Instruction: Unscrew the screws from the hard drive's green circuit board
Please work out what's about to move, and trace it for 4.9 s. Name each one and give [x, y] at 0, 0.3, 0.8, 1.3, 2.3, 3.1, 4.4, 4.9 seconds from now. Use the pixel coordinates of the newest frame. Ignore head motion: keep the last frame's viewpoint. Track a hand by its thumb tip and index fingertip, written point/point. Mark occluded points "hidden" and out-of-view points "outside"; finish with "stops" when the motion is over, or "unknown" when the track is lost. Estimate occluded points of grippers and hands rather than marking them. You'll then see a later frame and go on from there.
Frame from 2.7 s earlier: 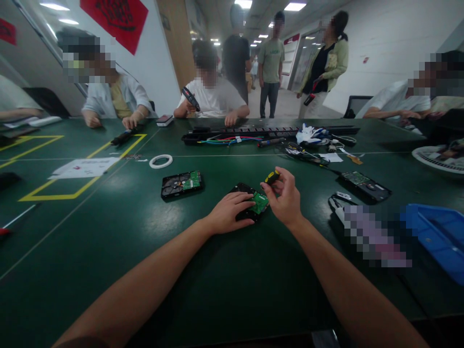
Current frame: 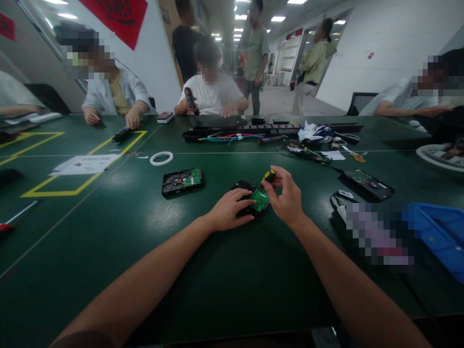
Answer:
left hand: [251, 218]/[256, 203] [251, 212]/[254, 198] [246, 201]/[242, 188] stops

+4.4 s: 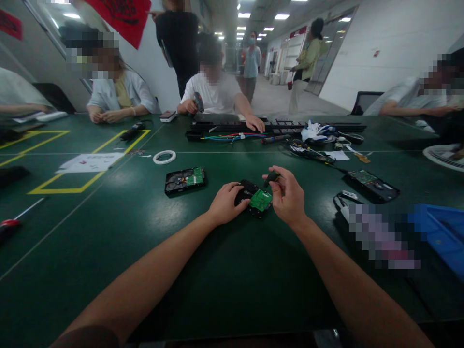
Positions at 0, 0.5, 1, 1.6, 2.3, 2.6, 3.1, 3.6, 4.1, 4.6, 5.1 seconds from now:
black and yellow screwdriver: [271, 177] [271, 178] [272, 177] [272, 177] [271, 179] [279, 175] [292, 173] [280, 186] [277, 188] [276, 189] [266, 195]
left hand: [247, 200]/[245, 187] [247, 200]/[245, 187] [251, 205]/[252, 194] [254, 212]/[255, 200] [254, 212]/[256, 198] [254, 205]/[256, 195] [260, 193]/[260, 193] [254, 183]/[256, 186] [263, 185]/[261, 184] [253, 184]/[256, 180] [246, 201]/[242, 187]
right hand: [273, 182]/[272, 168] [273, 183]/[272, 169] [274, 183]/[272, 169] [273, 183]/[273, 169] [268, 184]/[272, 170] [275, 180]/[279, 166] [288, 175]/[290, 157] [270, 185]/[270, 183] [261, 191]/[262, 189] [264, 189]/[263, 191] [262, 195]/[264, 197]

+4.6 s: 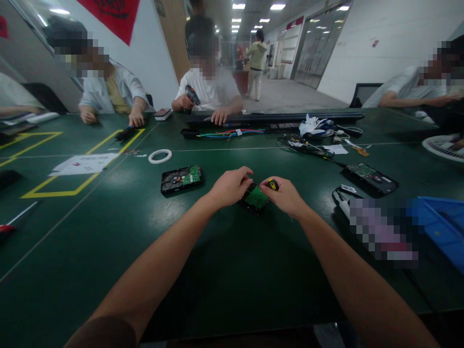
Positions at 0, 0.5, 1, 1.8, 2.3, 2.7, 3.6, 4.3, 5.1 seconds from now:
black and yellow screwdriver: [273, 186] [264, 192] [264, 190] [265, 192] stops
left hand: [250, 181]/[253, 177] [244, 198]/[240, 184] [246, 199]/[240, 184] [251, 210]/[254, 192] [251, 209]/[255, 197] [251, 209]/[255, 196] [250, 208]/[255, 197] [254, 211]/[256, 195] [255, 210]/[256, 193]
right hand: [261, 186]/[261, 188] [260, 192]/[261, 194] [260, 189]/[260, 189] [263, 190]/[262, 190] [261, 191]/[261, 192] [259, 190]/[260, 192] [261, 196]/[258, 194] stops

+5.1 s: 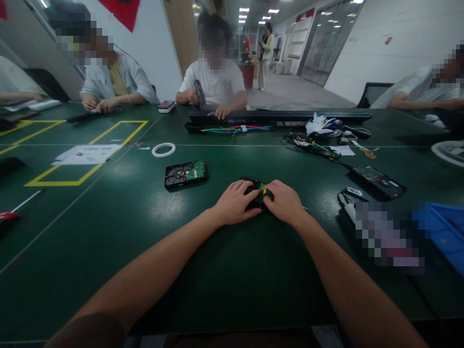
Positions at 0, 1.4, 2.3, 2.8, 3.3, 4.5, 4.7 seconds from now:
black and yellow screwdriver: [268, 193] [266, 200] [265, 199] [266, 199] [267, 198] [297, 169] [295, 169]
left hand: [260, 209]/[261, 192] [257, 207]/[260, 193] [257, 207]/[260, 193] [257, 207]/[260, 194] [257, 207]/[260, 193] [256, 207]/[257, 187] [255, 207]/[254, 184]
right hand: [266, 194]/[264, 192] [257, 201]/[261, 196] [257, 199]/[260, 194] [257, 199]/[261, 195] [259, 197]/[261, 193] [292, 174]/[298, 159] [291, 176]/[298, 158]

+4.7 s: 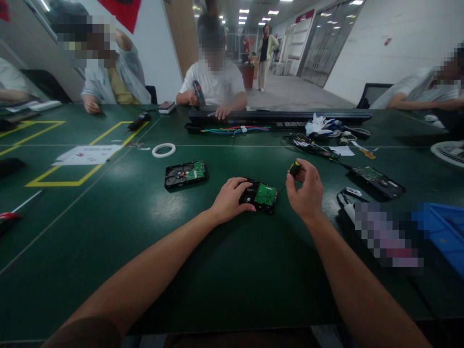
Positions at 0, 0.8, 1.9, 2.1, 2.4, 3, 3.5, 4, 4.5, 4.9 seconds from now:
black and yellow screwdriver: [294, 169] [294, 171] [297, 168] [293, 169] [284, 172] [288, 172] [286, 172] [287, 172] [295, 171] [293, 171]
left hand: [254, 207]/[253, 184] [248, 199]/[247, 180] [255, 213]/[252, 184] [251, 216]/[254, 188] [253, 218]/[257, 192] [257, 215]/[257, 195] [256, 213]/[257, 194] [256, 214]/[257, 194] [254, 205]/[254, 188] [254, 205]/[254, 188]
right hand: [290, 176]/[297, 158] [287, 176]/[299, 162] [289, 175]/[305, 159] [286, 176]/[303, 158] [279, 181]/[291, 162] [281, 180]/[295, 161] [279, 181]/[293, 161] [281, 181]/[293, 161] [286, 177]/[301, 160] [284, 178]/[298, 160]

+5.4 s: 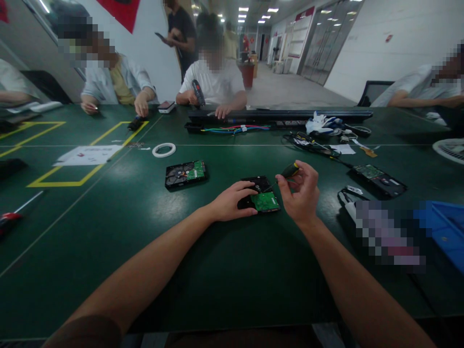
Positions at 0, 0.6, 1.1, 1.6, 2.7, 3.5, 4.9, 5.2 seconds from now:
left hand: [254, 212]/[258, 194] [256, 212]/[259, 195] [257, 212]/[259, 195] [257, 213]/[259, 194] [256, 213]/[259, 194] [258, 217]/[259, 205] [258, 220]/[264, 204] [259, 219]/[264, 204]
right hand: [279, 179]/[296, 162] [278, 180]/[291, 162] [276, 181]/[285, 162] stops

